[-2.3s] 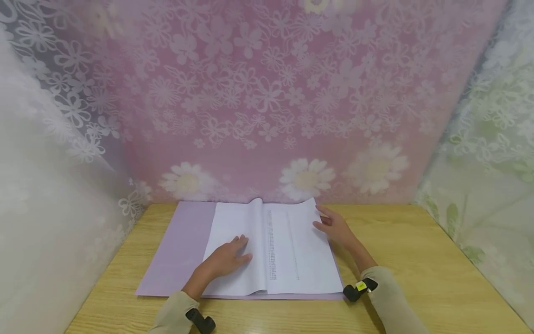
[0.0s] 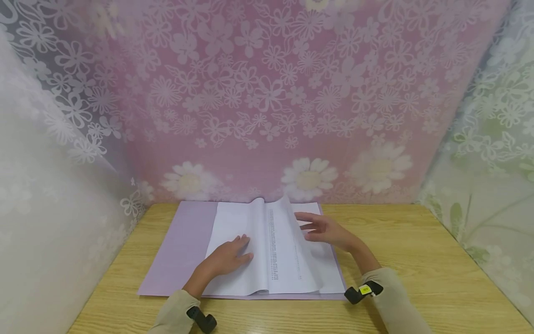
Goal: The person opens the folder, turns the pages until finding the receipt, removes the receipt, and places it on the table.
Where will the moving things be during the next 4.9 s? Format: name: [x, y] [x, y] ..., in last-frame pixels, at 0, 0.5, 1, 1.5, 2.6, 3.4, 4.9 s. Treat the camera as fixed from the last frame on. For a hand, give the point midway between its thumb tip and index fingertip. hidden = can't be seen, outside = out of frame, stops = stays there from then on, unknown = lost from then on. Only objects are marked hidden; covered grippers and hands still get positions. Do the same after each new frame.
white printed page: [292, 246] [282, 241] [274, 244] [266, 245] [250, 244] [243, 247] [239, 247]
left hand: [257, 245] [256, 245] [255, 244] [254, 239] [262, 236] [259, 239] unknown
right hand: [305, 225] [292, 237] [285, 242] [281, 243] [272, 244] [269, 249] [311, 215]

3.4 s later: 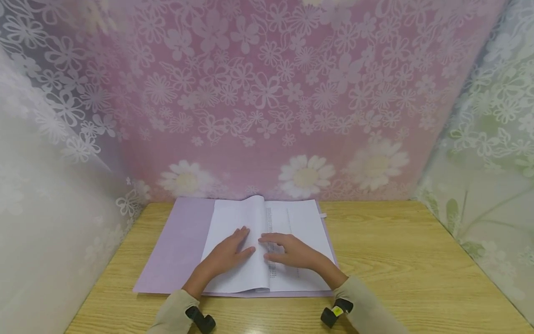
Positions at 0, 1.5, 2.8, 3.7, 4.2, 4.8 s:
right hand: [267, 248] [309, 213] unknown

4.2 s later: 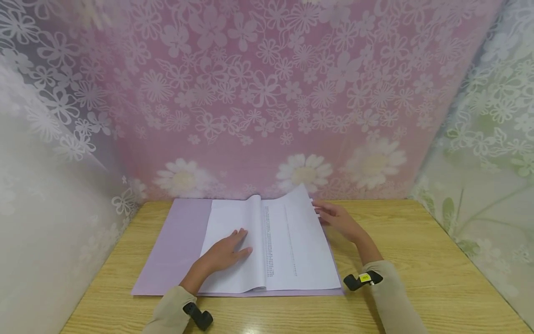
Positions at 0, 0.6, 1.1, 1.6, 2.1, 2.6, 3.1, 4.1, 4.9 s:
white printed page: [298, 241] [293, 243] [283, 238] [271, 240] [269, 240] [263, 241] [251, 241] [243, 242] [236, 244]
right hand: [319, 208] [306, 221] [293, 230] [282, 235] [282, 235] [280, 234] [277, 235] [270, 241] [266, 250]

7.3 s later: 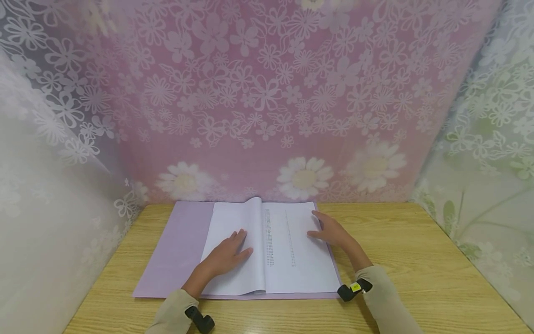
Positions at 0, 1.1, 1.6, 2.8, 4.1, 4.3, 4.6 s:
right hand: [315, 221] [314, 221] [314, 220] [317, 214] [314, 206] stops

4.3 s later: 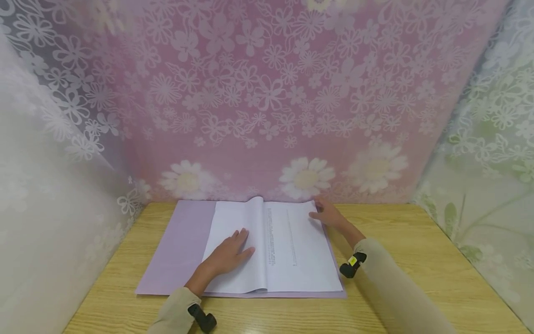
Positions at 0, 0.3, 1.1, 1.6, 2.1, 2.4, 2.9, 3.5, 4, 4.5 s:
white printed page: [300, 245] [300, 245] [298, 242] [284, 239] [270, 236] [263, 238] [259, 241] [252, 242] [248, 243] [240, 244]
right hand: [316, 205] [317, 202] [311, 213] [296, 225] [285, 236] [283, 242] unknown

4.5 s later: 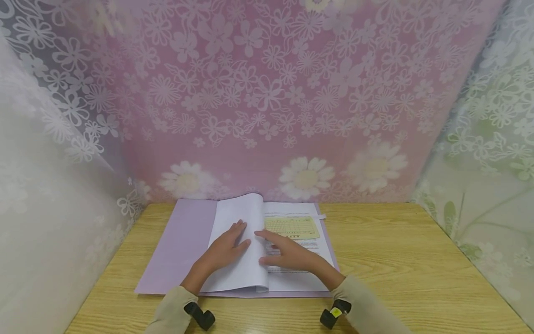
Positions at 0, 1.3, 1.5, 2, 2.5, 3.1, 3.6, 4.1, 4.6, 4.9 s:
right hand: [263, 245] [269, 240] [282, 230] [309, 220] [311, 223] [309, 223] [308, 222] [309, 224] [309, 220] [314, 215]

